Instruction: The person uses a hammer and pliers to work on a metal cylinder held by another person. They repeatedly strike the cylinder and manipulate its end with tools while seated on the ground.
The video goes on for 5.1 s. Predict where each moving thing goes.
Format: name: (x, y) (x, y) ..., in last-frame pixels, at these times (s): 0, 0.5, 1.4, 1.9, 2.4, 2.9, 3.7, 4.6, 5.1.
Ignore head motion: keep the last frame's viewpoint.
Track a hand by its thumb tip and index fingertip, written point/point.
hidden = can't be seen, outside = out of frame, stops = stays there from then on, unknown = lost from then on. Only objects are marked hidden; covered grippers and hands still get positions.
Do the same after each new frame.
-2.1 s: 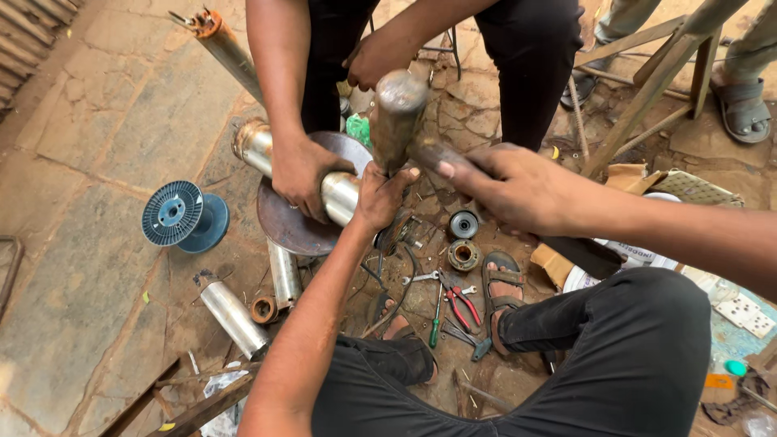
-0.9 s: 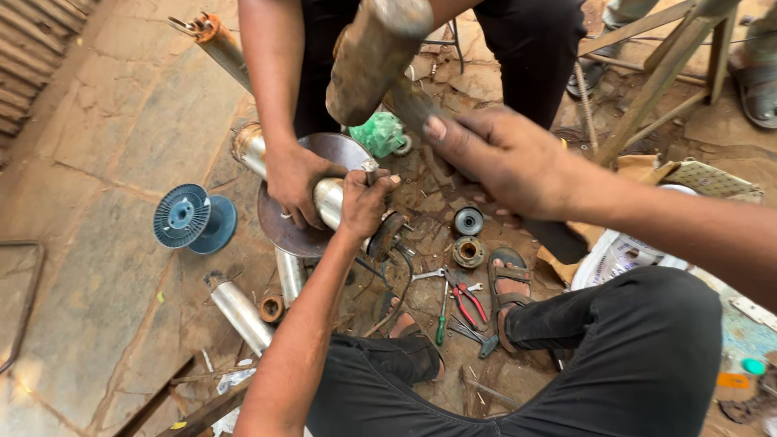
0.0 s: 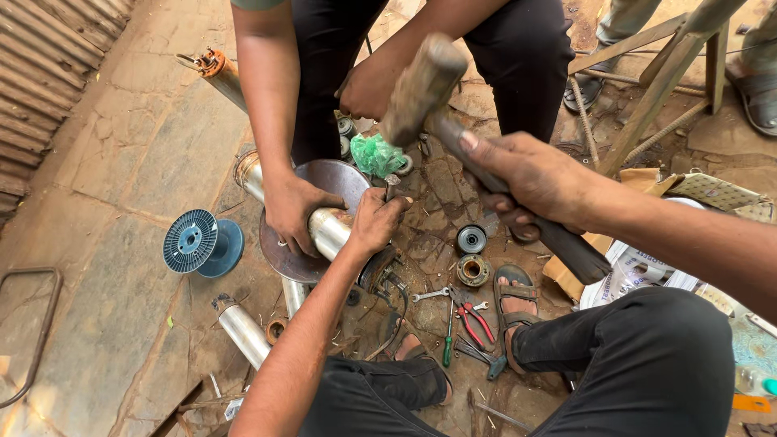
heavy wooden-handled hammer: (449, 131) (463, 119) (342, 263) (290, 328) (272, 330) (278, 316) (373, 246) (485, 351) (492, 348)
short steel chisel: (390, 188) (390, 189) (343, 249) hidden hidden hidden hidden (425, 282) (401, 300)
large steel pump motor cylinder: (316, 218) (316, 218) (316, 218) (316, 218) (316, 218) (316, 218) (316, 218) (333, 199) (321, 197)
left hand: (404, 198)/(395, 215) (400, 197)/(396, 215) (368, 245)/(367, 241) (363, 266)/(358, 252) (374, 261)/(370, 251) (378, 264)/(369, 254) (357, 232)/(365, 233) (378, 245)/(399, 231) (371, 245)/(393, 240)
right hand: (463, 136)/(479, 190) (484, 130)/(491, 180) (358, 297)/(402, 288) (299, 366)/(354, 320) (301, 354)/(351, 311) (316, 337)/(363, 297) (391, 267)/(422, 258) (469, 343)/(478, 358) (479, 347)/(475, 352)

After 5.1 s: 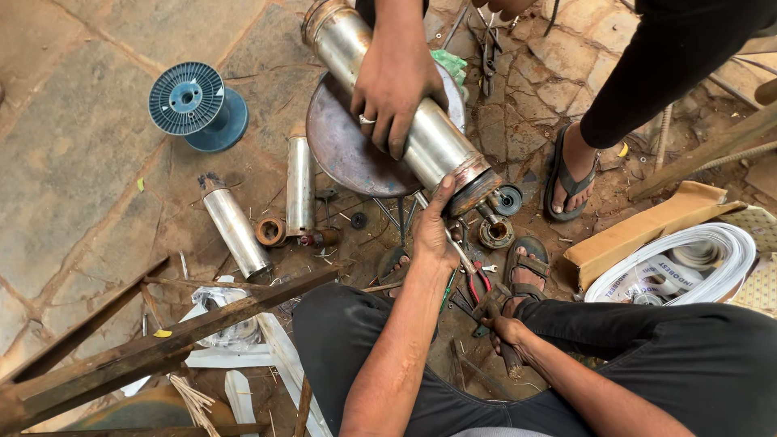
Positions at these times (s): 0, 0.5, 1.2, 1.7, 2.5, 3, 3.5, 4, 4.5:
heavy wooden-handled hammer: (498, 322) (495, 322) (498, 326) (618, 241) (502, 186) (560, 166) (607, 121) (594, 122) (635, 106)
short steel chisel: (459, 252) (450, 245) (430, 245) (392, 185) (409, 187) (442, 163) (477, 138) (488, 137) (498, 136)
large steel pump motor cylinder: (401, 107) (405, 110) (402, 117) (405, 123) stops
left hand: (449, 182)/(460, 185) (431, 190)/(458, 195) (431, 188)/(441, 194) (417, 164)/(429, 193) (449, 164)/(453, 176) (492, 143)/(490, 166) (513, 135)/(504, 165) (526, 133)/(515, 143) (531, 132)/(520, 162)
right hand: (485, 318)/(477, 322) (481, 320)/(477, 328) (481, 316)/(484, 332) (621, 295)/(599, 286) (527, 248)/(563, 223) (579, 210)/(598, 190) (613, 159)/(643, 182) (601, 163)/(629, 181) (649, 142)/(655, 185)

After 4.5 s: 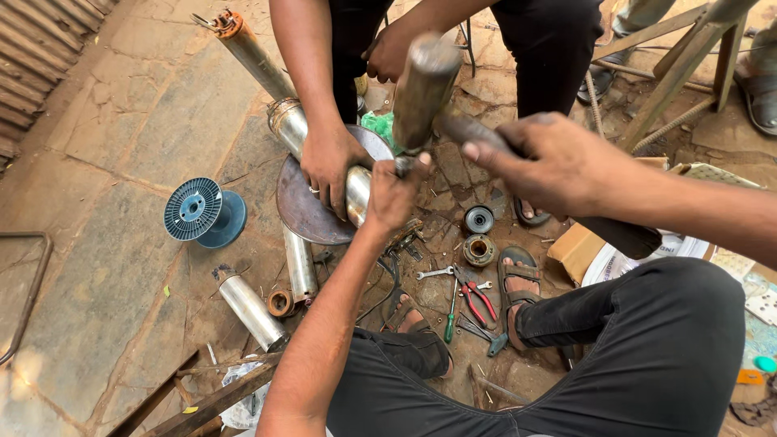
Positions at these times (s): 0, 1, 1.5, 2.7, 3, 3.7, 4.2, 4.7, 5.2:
heavy wooden-handled hammer: (459, 129) (488, 186) (474, 232) (221, 280) (314, 272) (380, 204) (455, 206) (514, 340) (487, 312)
short steel chisel: (404, 166) (343, 239) (340, 288) hidden hidden hidden (346, 224) (422, 267) (435, 262)
large steel pump motor cylinder: (340, 176) (340, 176) (340, 176) (340, 176) (340, 176) (340, 176) (340, 176) (346, 172) (357, 166)
left hand: (426, 158)/(428, 181) (321, 211)/(331, 236) (327, 278)/(346, 291) (353, 231)/(369, 207) (363, 216)/(377, 226) (389, 204)/(386, 190) (338, 219)/(357, 227) (370, 235)/(398, 223) (393, 231)/(409, 223)
right hand: (468, 150)/(502, 176) (492, 210)/(508, 220) (478, 261)/(483, 265) (269, 312)/(315, 279) (341, 295)/(378, 280) (395, 237)/(416, 216) (472, 230)/(483, 226) (496, 328)/(496, 332) (477, 319)/(483, 329)

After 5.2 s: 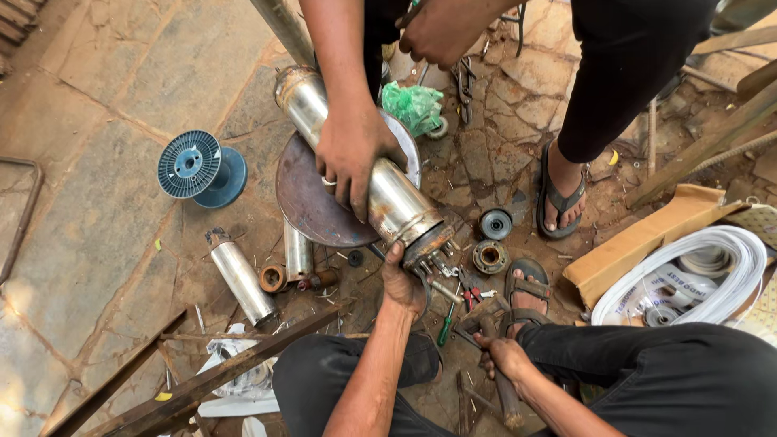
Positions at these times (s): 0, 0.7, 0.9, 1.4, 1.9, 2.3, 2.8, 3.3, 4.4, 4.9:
heavy wooden-handled hammer: (490, 334) (501, 247) (500, 218) (514, 208) (504, 212) (512, 207) (519, 217) (507, 213) (519, 254) (533, 328)
short steel chisel: (441, 289) (437, 293) (437, 289) (442, 289) (449, 289) (447, 289) (451, 290) (445, 292) (428, 280) hidden
large steel pump motor cylinder: (362, 166) (357, 173) (350, 166) (358, 163) (362, 165) (364, 164) (368, 166) (361, 169) (367, 158) (372, 144)
left hand: (396, 248)/(417, 234) (393, 245)/(409, 238) (391, 248)/(410, 238) (390, 249)/(411, 237) (391, 246)/(416, 236) (390, 249)/(413, 234) (391, 250)/(416, 233) (385, 253)/(417, 235) (367, 250)/(395, 240) (472, 307)/(459, 303)
right hand: (478, 339)/(483, 352) (519, 266)/(515, 292) (514, 230)/(512, 259) (517, 220)/(515, 249) (524, 216)/(528, 251) (525, 211)/(534, 247) (527, 224)/(523, 251) (521, 221)/(528, 255) (528, 270)/(523, 289) (516, 305)/(512, 329)

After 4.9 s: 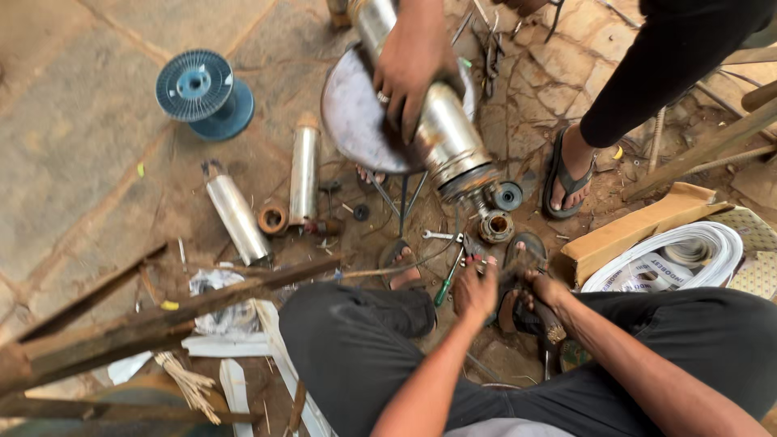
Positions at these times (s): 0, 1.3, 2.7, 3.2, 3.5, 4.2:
heavy wooden-handled hammer: (534, 291) (387, 235) (426, 231) (435, 226) (436, 225) (438, 235)
large steel pump motor cylinder: (419, 87) (480, 104) (454, 126) (447, 130) (441, 124) (449, 129)
left hand: (493, 259)/(474, 258) (389, 236)/(407, 241) (430, 238)/(440, 245) (453, 244)/(446, 231) (457, 246)/(451, 232) (459, 249)/(445, 233)
right hand: (520, 270)/(514, 291) (483, 156)/(501, 147) (491, 168)/(479, 187) (490, 171)/(479, 188) (486, 169)/(474, 193) (497, 165)/(487, 174)

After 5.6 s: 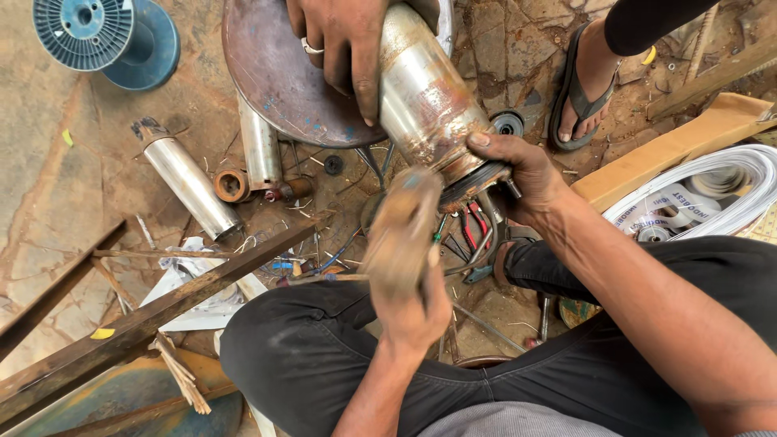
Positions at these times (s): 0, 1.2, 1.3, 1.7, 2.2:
heavy wooden-handled hammer: (402, 243) (388, 254) (413, 227) (392, 265) hidden
large steel pump motor cylinder: (407, 61) (385, 49) (396, 50) (401, 57) (393, 48)
left hand: (427, 253)/(419, 238) (435, 251)/(424, 236) (444, 248)/(438, 243) (438, 268)/(432, 260) (482, 245)/(467, 243)
right hand: (476, 133)/(458, 143) (467, 138)/(455, 151) (472, 141)/(458, 153) (474, 132)/(457, 147) (501, 142)/(468, 146)

